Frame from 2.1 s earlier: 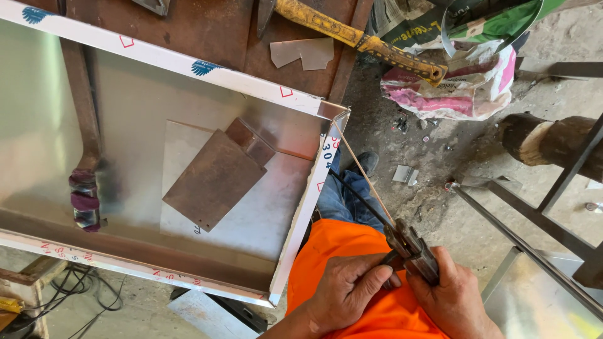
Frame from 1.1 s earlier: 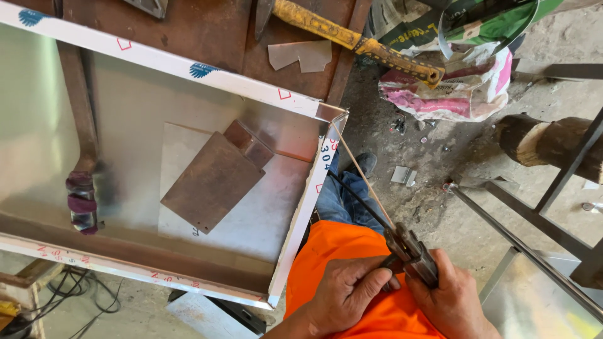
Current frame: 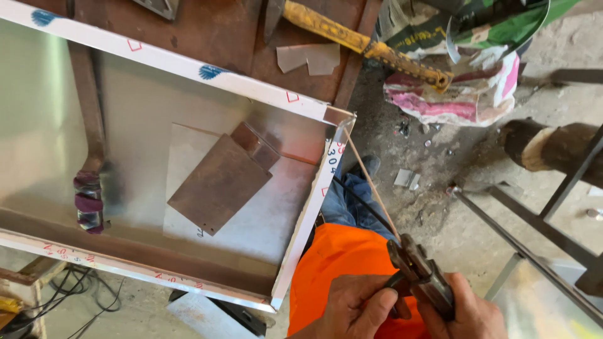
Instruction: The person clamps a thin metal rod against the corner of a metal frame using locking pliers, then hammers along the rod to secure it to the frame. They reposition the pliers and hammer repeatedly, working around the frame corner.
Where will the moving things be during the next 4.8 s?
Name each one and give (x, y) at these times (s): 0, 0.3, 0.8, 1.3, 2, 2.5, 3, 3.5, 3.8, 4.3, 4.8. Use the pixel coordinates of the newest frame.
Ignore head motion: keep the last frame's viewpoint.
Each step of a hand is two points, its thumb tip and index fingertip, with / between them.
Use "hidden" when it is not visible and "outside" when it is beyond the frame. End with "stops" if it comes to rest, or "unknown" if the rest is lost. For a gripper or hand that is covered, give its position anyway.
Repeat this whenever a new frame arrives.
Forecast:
dark electrode holder (pliers-like clamp): (422, 275) (414, 265) (413, 265) (414, 265) (413, 266) (416, 269) (415, 267) (416, 268) (418, 270) (408, 269) (418, 269)
thin metal welding rod: (371, 184) (365, 180) (366, 180) (365, 180) (365, 181) (366, 183) (366, 183) (367, 183) (368, 184) (357, 177) (371, 182)
left hand: (389, 297)/(406, 280) (381, 282)/(398, 271) (380, 280)/(398, 270) (380, 281)/(397, 268) (379, 281)/(398, 270) (380, 282)/(397, 271) (381, 282)/(397, 272) (381, 283)/(398, 271) (383, 286)/(400, 278) (377, 232)/(393, 248) (391, 263)/(417, 243)
right hand: (418, 299)/(434, 275) (411, 290)/(427, 268) (410, 288)/(426, 269) (410, 290)/(425, 268) (409, 290)/(423, 271) (411, 289)/(425, 275) (413, 293)/(425, 275) (413, 289)/(427, 275) (414, 291)/(428, 274) (409, 292)/(425, 270) (417, 289)/(436, 258)

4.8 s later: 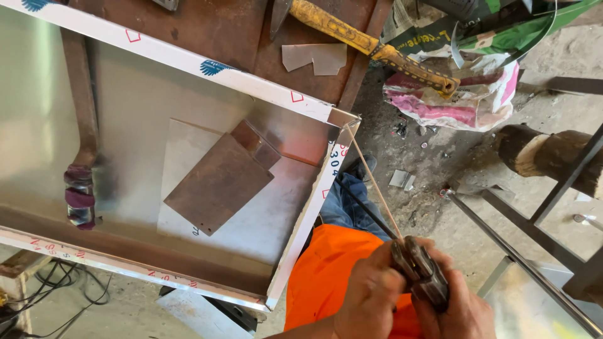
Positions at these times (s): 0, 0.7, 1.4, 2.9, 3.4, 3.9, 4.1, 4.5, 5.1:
dark electrode holder (pliers-like clamp): (421, 272) (416, 272) (421, 276) (416, 271) (418, 273) (459, 282) (474, 279) (441, 245) (267, 311)
thin metal welding rod: (374, 184) (369, 185) (372, 190) (368, 188) (372, 194) (411, 178) (441, 175) (409, 157) (176, 312)
worn yellow-handled hammer: (359, 40) (359, 40) (359, 40) (359, 40) (359, 40) (359, 40) (359, 40) (359, 40) (317, 20)
left hand: (397, 268)/(422, 247) (401, 274)/(412, 239) (408, 278)/(418, 245) (401, 272)/(413, 238) (401, 267)/(411, 237) (435, 298)/(437, 258) (420, 266)/(409, 239) (421, 285)/(417, 259) (313, 284)/(311, 288)
right hand: (417, 292)/(437, 260) (413, 294)/(431, 259) (412, 295)/(433, 262) (412, 292)/(429, 255) (410, 289)/(427, 254) (435, 289)/(458, 262) (451, 289)/(470, 262) (435, 276)/(440, 256) (363, 67)/(377, 41)

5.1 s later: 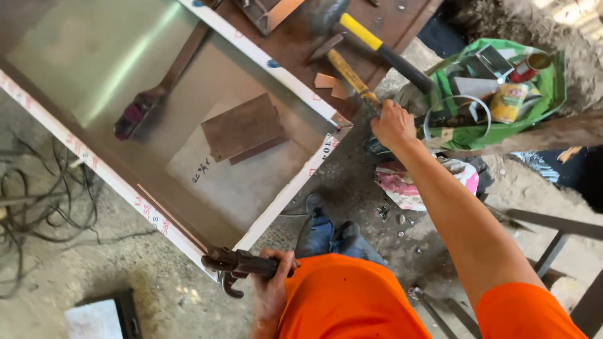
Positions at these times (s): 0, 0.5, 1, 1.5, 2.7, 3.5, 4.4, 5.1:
dark electrode holder (pliers-like clamp): (240, 264) (249, 217) (245, 219) (243, 215) (235, 210) (235, 208) (251, 215) (250, 219)
thin metal welding rod: (171, 218) (178, 193) (178, 200) (176, 195) (174, 187) (173, 183) (187, 191) (184, 194)
worn yellow-handled hammer: (355, 82) (385, 143) (371, 144) (370, 140) (403, 133) (397, 116) (380, 127) (360, 160)
left hand: (291, 254)/(287, 260) (280, 213)/(280, 220) (278, 209)/(278, 216) (275, 205)/(274, 212) (271, 201)/(272, 209) (271, 199)/(271, 208) (280, 200)/(279, 209) (282, 204)/(278, 211)
right hand: (376, 122)/(388, 110) (377, 149)/(388, 154) (373, 151)/(386, 151) (374, 151)/(387, 153) (392, 136)/(405, 143) (396, 135)/(412, 137) (387, 136)/(402, 139) (371, 135)/(367, 144)

